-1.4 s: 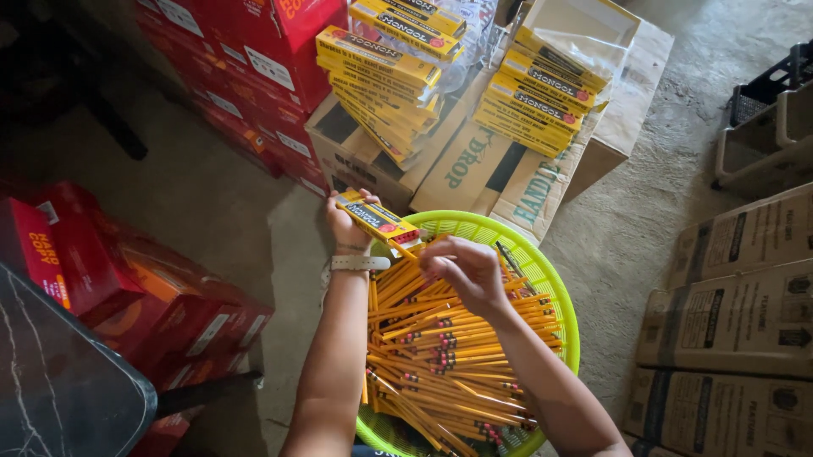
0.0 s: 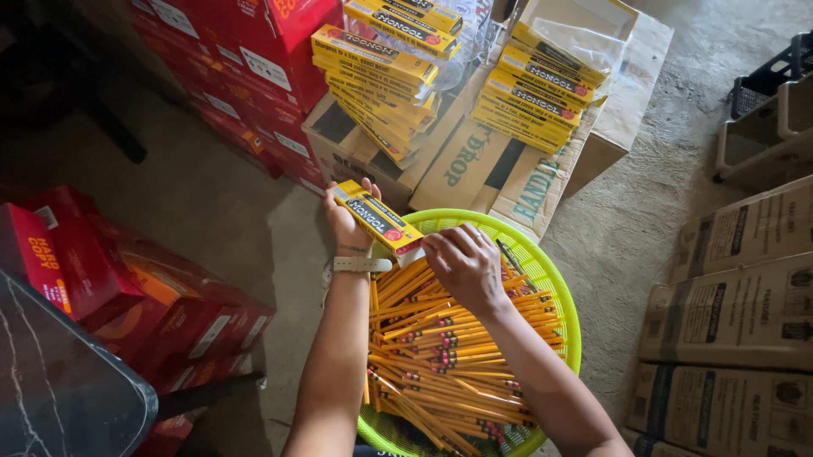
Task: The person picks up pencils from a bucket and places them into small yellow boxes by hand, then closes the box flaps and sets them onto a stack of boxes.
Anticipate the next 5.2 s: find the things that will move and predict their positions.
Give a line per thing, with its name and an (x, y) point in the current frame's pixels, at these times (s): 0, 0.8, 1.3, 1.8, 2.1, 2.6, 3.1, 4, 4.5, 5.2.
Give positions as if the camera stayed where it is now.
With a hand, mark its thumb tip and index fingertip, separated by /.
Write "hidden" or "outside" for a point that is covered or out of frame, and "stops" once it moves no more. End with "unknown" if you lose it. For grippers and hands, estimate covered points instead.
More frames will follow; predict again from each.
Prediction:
left hand: (329, 187)/(350, 181) (334, 186)/(346, 178) (333, 187)/(357, 185) (326, 186)/(350, 181) (325, 187)/(351, 181) (326, 184)/(350, 182) (326, 184)/(350, 182) (335, 182)/(350, 176) (338, 178)/(353, 174) (337, 170)/(355, 162)
right hand: (426, 247)/(428, 241) (422, 248)/(425, 240) (434, 247)/(425, 234) (408, 252)/(426, 236) (414, 250)/(429, 237) (420, 251)/(423, 239) (419, 248)/(421, 236) (419, 273)/(393, 263) (406, 270)/(401, 258) (394, 296)/(397, 265)

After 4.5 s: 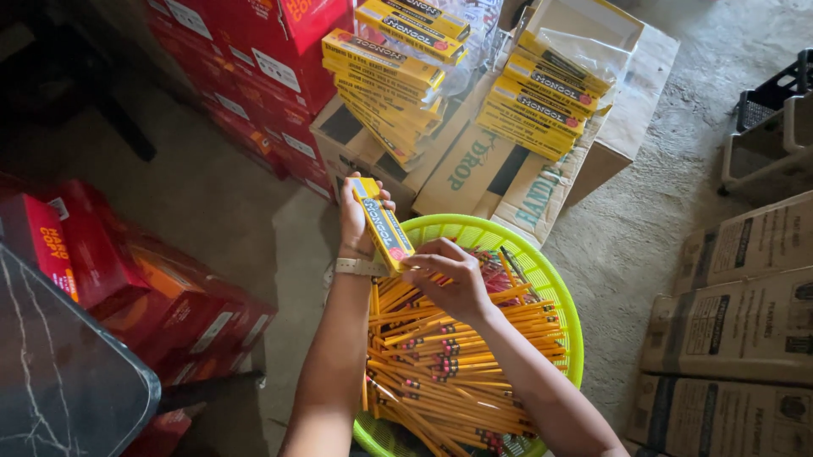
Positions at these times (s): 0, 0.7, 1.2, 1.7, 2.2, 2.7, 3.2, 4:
yellow Mongol pencil box: (382, 225) (386, 229) (400, 214) (524, 170) (558, 137) (569, 102) (570, 94) (551, 88)
left hand: (344, 180)/(359, 175) (344, 171)/(361, 164) (336, 180)/(347, 168) (445, 155)/(448, 135) (483, 132)/(484, 123) (526, 97)/(513, 80) (520, 98)/(511, 78) (371, 239)/(365, 218)
right hand: (410, 273)/(406, 260) (397, 298)/(401, 268) (447, 256)/(447, 235) (572, 195)/(579, 176) (600, 153)/(605, 147) (605, 134)/(607, 132) (587, 134)/(610, 123) (562, 271)/(567, 237)

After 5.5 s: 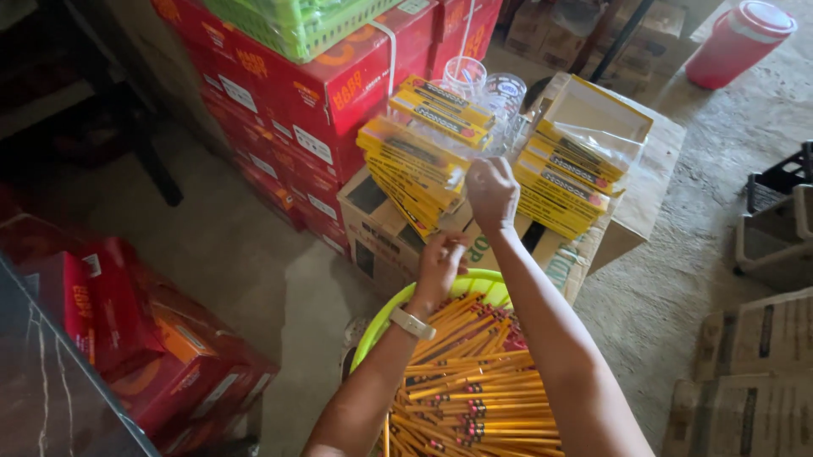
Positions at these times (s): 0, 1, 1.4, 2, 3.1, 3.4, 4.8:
yellow Mongol pencil box: (417, 150) (434, 266) (419, 260) (413, 260) (404, 271) (403, 272) (427, 246)
left hand: (462, 245)/(464, 238) (437, 246)/(449, 248) (426, 242)/(437, 244) (408, 241)/(426, 242) (236, 251)/(254, 243) (257, 233)/(273, 225) (360, 229)/(373, 210)
right hand: (471, 171)/(471, 166) (475, 306)/(484, 293) (485, 299)/(486, 290) (473, 307)/(477, 285) (455, 298)/(460, 276) (454, 297)/(460, 276) (476, 298)/(488, 263)

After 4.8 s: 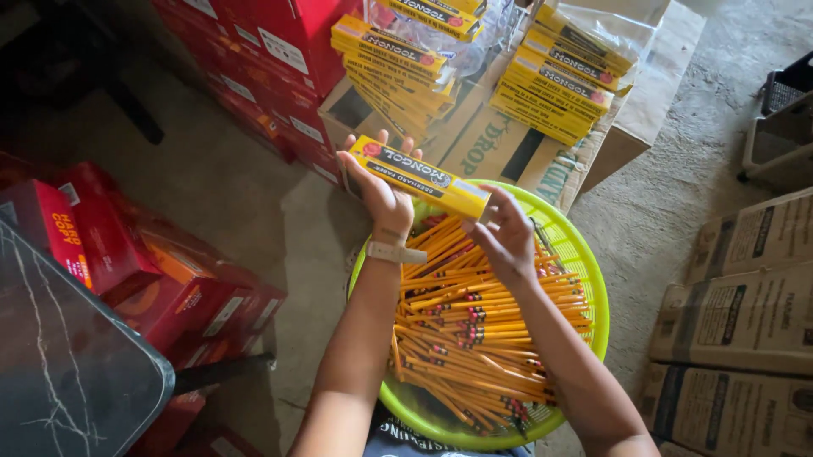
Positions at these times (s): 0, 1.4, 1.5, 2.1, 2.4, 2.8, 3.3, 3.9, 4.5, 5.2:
yellow Mongol pencil box: (418, 178) (377, 186) (379, 186) (395, 186) (395, 188) (403, 191) (395, 190) stops
yellow pencil: hidden (494, 201) (487, 200) (463, 213) (465, 210) hidden hidden hidden hidden hidden
yellow pencil: hidden hidden hidden hidden hidden hidden hidden (473, 254) (506, 203) (465, 211)
left hand: (341, 157)/(355, 137) (320, 181)/(352, 163) (319, 178)/(350, 163) (330, 166)/(362, 151) (329, 169)/(356, 153) (338, 162)/(368, 149) (331, 169)/(360, 157) (330, 175)/(358, 163) stops
right hand: (466, 225)/(479, 188) (556, 197)/(555, 195) (546, 199)/(548, 195) (477, 223)/(472, 213) (488, 219)/(476, 209) (471, 223)/(471, 218) (481, 237)/(472, 228) (500, 237)/(495, 232) (543, 207)/(538, 201) (491, 228)/(485, 216)

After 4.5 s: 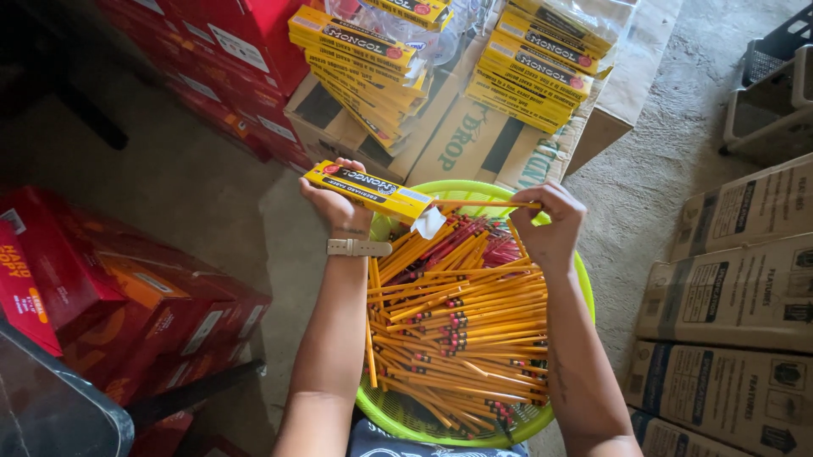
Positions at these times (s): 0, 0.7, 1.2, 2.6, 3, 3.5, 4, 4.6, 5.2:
yellow pencil: (485, 203) (442, 214) hidden hidden hidden hidden hidden hidden hidden
yellow pencil: hidden hidden hidden (518, 213) (479, 187) (471, 210) (467, 220) (453, 220) (437, 218)
right hand: (522, 206)/(517, 199) (470, 231)/(463, 218) (455, 234)/(446, 223) (558, 189)/(546, 186) (481, 220)/(475, 218) (504, 222)/(505, 216) (503, 233)/(498, 212) (496, 242)/(474, 217) (480, 230)/(459, 214)

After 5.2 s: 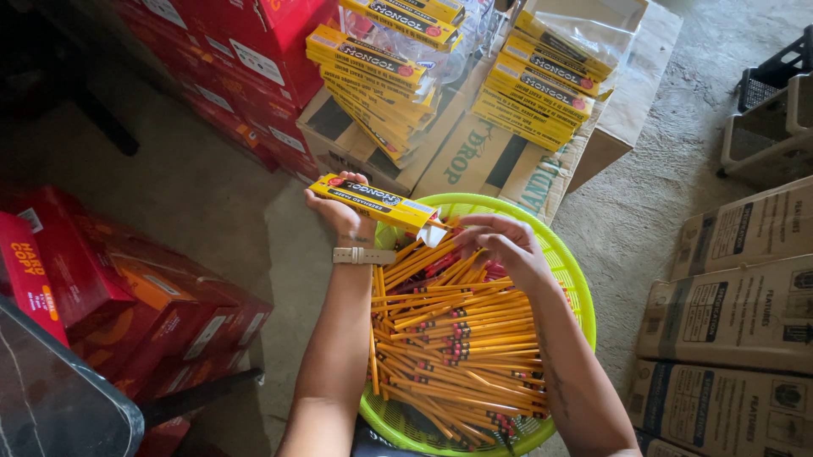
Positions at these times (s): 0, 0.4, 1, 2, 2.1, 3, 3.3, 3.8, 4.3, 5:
yellow pencil: hidden hidden hidden (492, 219) (497, 219) (447, 228) (433, 225) hidden hidden hidden
right hand: (484, 237)/(463, 222) (462, 249)/(444, 229) (459, 254)/(449, 242) (563, 202)/(554, 197) (574, 200)/(564, 196) (485, 239)/(468, 229) (480, 240)/(466, 230) (446, 257)/(436, 230) (454, 254)/(444, 242) (479, 247)/(475, 236)

